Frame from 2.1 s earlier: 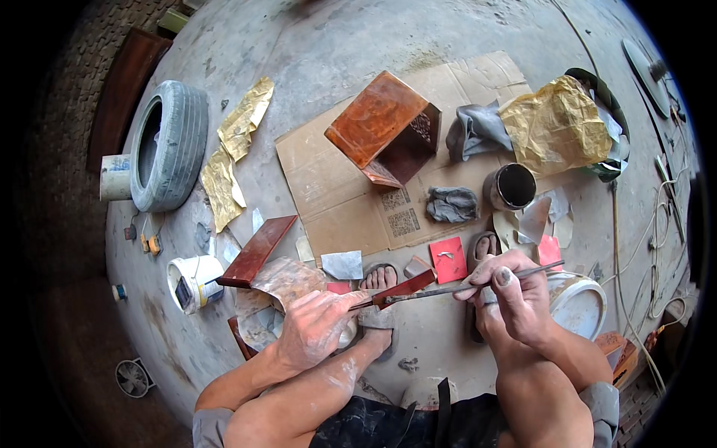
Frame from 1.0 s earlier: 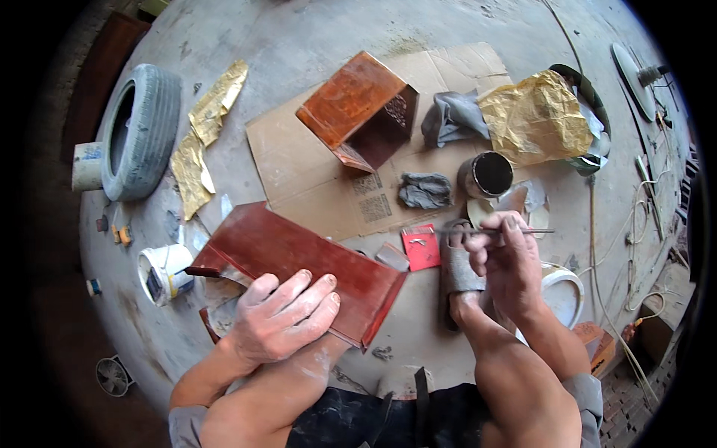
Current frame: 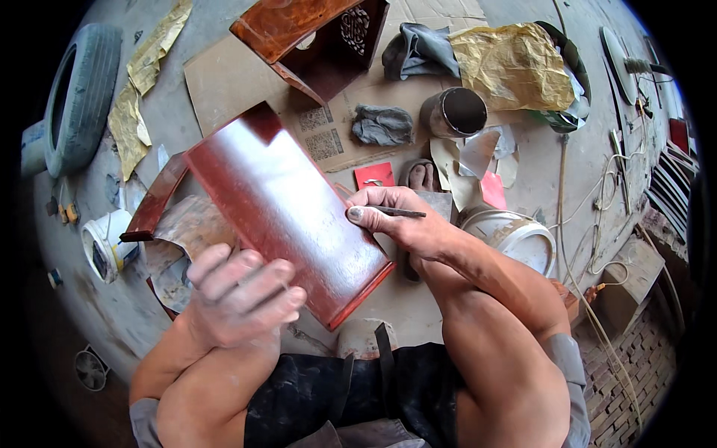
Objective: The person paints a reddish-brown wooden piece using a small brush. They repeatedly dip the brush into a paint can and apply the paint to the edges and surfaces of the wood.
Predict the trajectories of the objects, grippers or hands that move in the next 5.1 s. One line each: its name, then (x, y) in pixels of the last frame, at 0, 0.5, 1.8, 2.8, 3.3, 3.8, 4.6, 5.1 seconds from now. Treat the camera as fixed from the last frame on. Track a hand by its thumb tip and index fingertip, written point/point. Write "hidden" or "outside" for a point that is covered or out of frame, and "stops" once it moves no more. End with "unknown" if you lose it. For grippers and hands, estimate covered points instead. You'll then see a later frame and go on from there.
thin paint brush: (387, 211) (366, 220) (377, 235) (372, 244) (366, 259) (362, 275) (412, 224) (407, 229)
reddish-brown wooden panel: (287, 213) (257, 223) (194, 227) (197, 231) (193, 227) (189, 226) (215, 286) (241, 288)
left hand: (289, 308)/(286, 289) (287, 266)/(295, 249) (270, 265)/(272, 251) (282, 263)/(284, 253) (278, 263)/(279, 257) (275, 266)/(273, 259) (260, 319)/(261, 303) (269, 302)/(270, 286)
right hand: (352, 217)/(344, 222) (337, 226)/(331, 230) (398, 242)/(373, 228) (391, 250)/(367, 237) (385, 266)/(360, 254) (376, 281)/(353, 272) (438, 235)/(419, 225) (426, 240)/(408, 227)

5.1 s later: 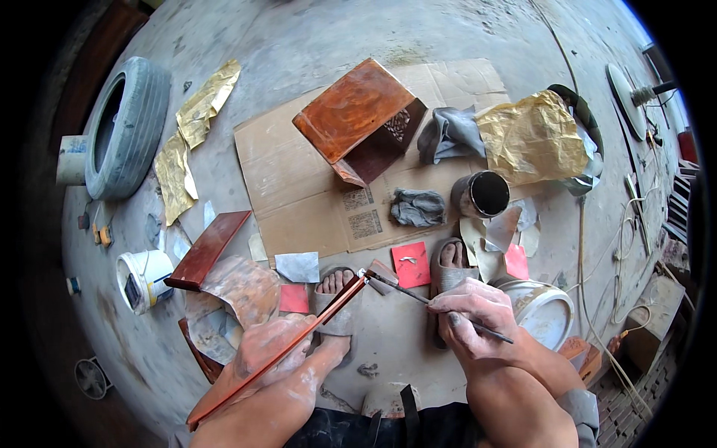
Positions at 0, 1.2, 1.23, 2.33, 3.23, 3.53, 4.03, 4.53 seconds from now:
thin paint brush: (439, 306) (463, 282) (458, 279) (433, 259) (438, 262) (436, 263) (435, 263) (440, 267)
reddish-brown wooden panel: (286, 347) (246, 298) (226, 294) (181, 316) (204, 304) (202, 308) (181, 321) (181, 321)
left hand: (311, 362)/(312, 348) (304, 328)/(300, 306) (289, 320)/(283, 297) (174, 313)/(182, 313) (202, 310)/(210, 308) (196, 317)/(206, 318) (178, 293)/(165, 269) (182, 254)/(184, 259)
right hand: (454, 314)/(440, 304) (480, 291)/(466, 284) (478, 286)/(463, 280) (463, 252)/(449, 257) (460, 253)/(447, 257) (458, 254)/(445, 257) stops

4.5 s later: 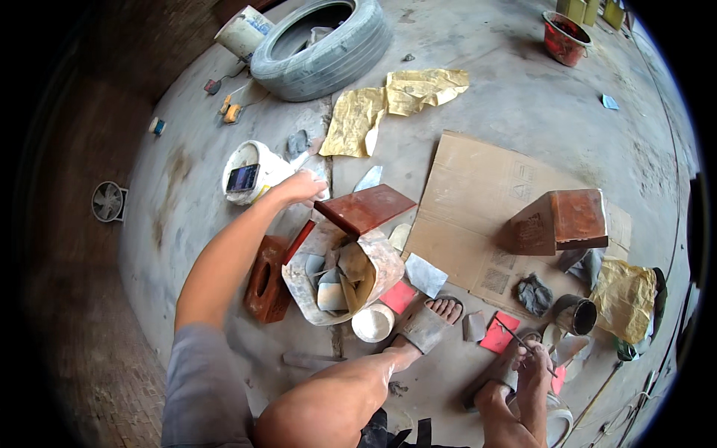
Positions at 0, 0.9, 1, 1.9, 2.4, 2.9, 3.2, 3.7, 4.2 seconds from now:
thin paint brush: (524, 345) (581, 369) (588, 356) (599, 342) (592, 368) (574, 363) (562, 356) stops
reddish-brown wooden panel: (365, 208) (332, 203) (374, 227) (400, 257) (397, 259) (386, 294) (382, 303) (388, 317) (389, 320)
left hand: (328, 189)/(321, 193) (330, 223)/(357, 211) (375, 247)/(396, 229) (452, 300)/(461, 290) (443, 301)/(454, 285) (439, 319)/(452, 291) (435, 324)/(449, 300) (437, 329)/(452, 307) (441, 331)/(456, 308)
right hand: (541, 347)/(529, 344) (586, 362)/(581, 355) (590, 350)/(588, 346) (604, 335)/(594, 338) (601, 363)/(593, 360) (591, 369)/(580, 366) (574, 361)/(565, 355) (570, 356)/(558, 350) (571, 354)/(559, 348)

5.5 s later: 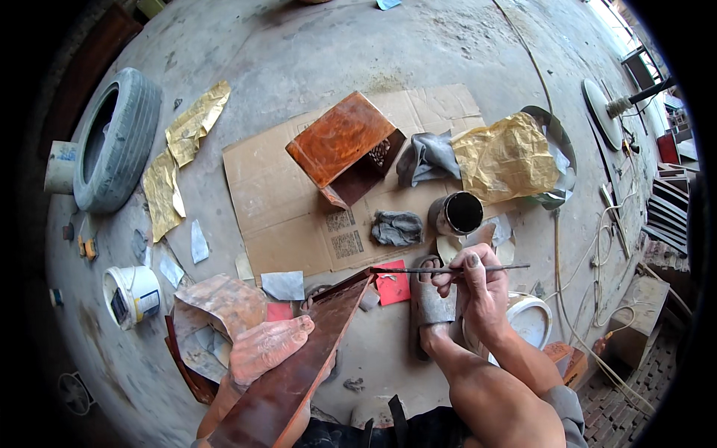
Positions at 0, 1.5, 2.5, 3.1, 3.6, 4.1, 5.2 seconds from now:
thin paint brush: (450, 270) (451, 271) (435, 285) (395, 307) (397, 306) (393, 314) (382, 350)
reddish-brown wooden panel: (297, 370) (303, 366) (239, 322) (236, 312) (235, 311) (232, 310) (225, 303)
left hand: (300, 344)/(297, 318) (299, 341)/(298, 316) (282, 334)/(279, 307) (276, 336)/(273, 308) (281, 335)/(286, 312) (278, 336)/(282, 314) (275, 330)/(275, 312)
right hand: (472, 256)/(456, 265) (471, 257)/(457, 265) (443, 292)/(428, 281) (400, 312)/(388, 301) (401, 310)/(388, 299) (399, 317)/(384, 307) (389, 350)/(371, 346)

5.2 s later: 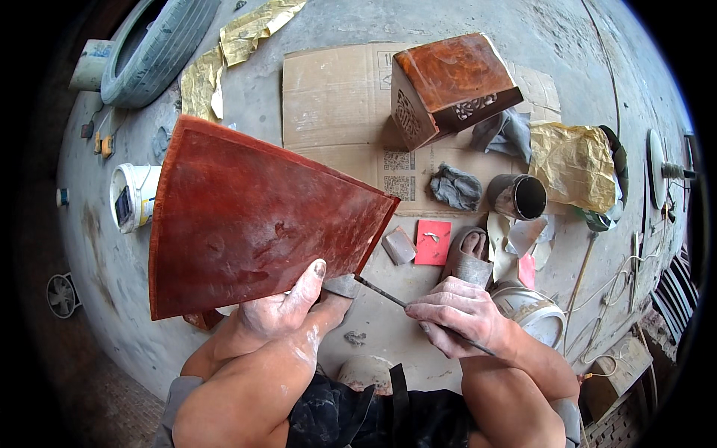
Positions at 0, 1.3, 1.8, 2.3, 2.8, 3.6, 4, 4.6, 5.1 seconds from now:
thin paint brush: (423, 316) (449, 305) (431, 308) (430, 311) (431, 320) (436, 310) (437, 312) (444, 298) (442, 302)
reddish-brown wooden panel: (260, 218) (243, 292) (251, 315) (252, 323) (249, 318) (263, 332) (267, 336) (274, 354) (267, 357)
left hand: (315, 266)/(324, 244) (323, 272)/(349, 265) (309, 266)/(336, 263) (304, 263)/(338, 263) (297, 260)/(334, 266) (289, 276)/(338, 279) (304, 279)/(350, 283) (332, 296)/(349, 300) (314, 306)/(341, 305)
right hand: (429, 318)/(415, 310) (456, 308)/(447, 302) (436, 313)/(425, 306) (436, 314)/(425, 307) (433, 325)/(425, 318) (439, 314)/(427, 307) (440, 314)/(428, 308) (446, 299)/(436, 291) (442, 303)/(433, 296)

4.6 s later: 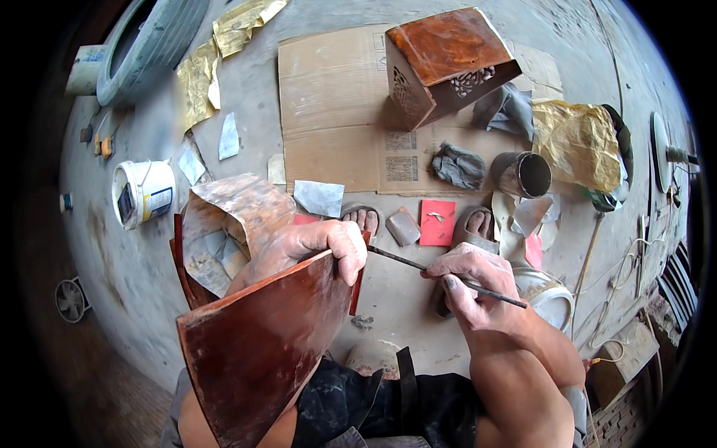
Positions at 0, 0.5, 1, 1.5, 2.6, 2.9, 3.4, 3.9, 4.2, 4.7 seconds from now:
thin paint brush: (446, 277) (444, 281) (452, 269) (447, 271) (417, 259) (428, 260) (450, 246) (507, 235) (488, 245) (485, 245)
reddish-brown wooden panel: (269, 342) (262, 345) (270, 353) (275, 359) (296, 358) (295, 294) (329, 231) (314, 314) (314, 319) (306, 318)
left hand: (325, 278)/(345, 282) (307, 290)/(337, 287) (326, 318)/(333, 298) (316, 351)/(331, 311) (343, 343)/(370, 329) (389, 281)/(400, 292) (350, 273)/(351, 221) (327, 322)/(339, 296) (328, 321)/(341, 295) (317, 319)/(333, 294)
right hand: (449, 278)/(438, 270) (445, 282)/(434, 275) (453, 270)/(445, 263) (449, 272)/(440, 264) (409, 298)/(401, 270) (414, 290)/(413, 277) (429, 267)/(434, 256) (524, 238)/(498, 219) (513, 236)/(498, 242) (507, 235)/(492, 242)

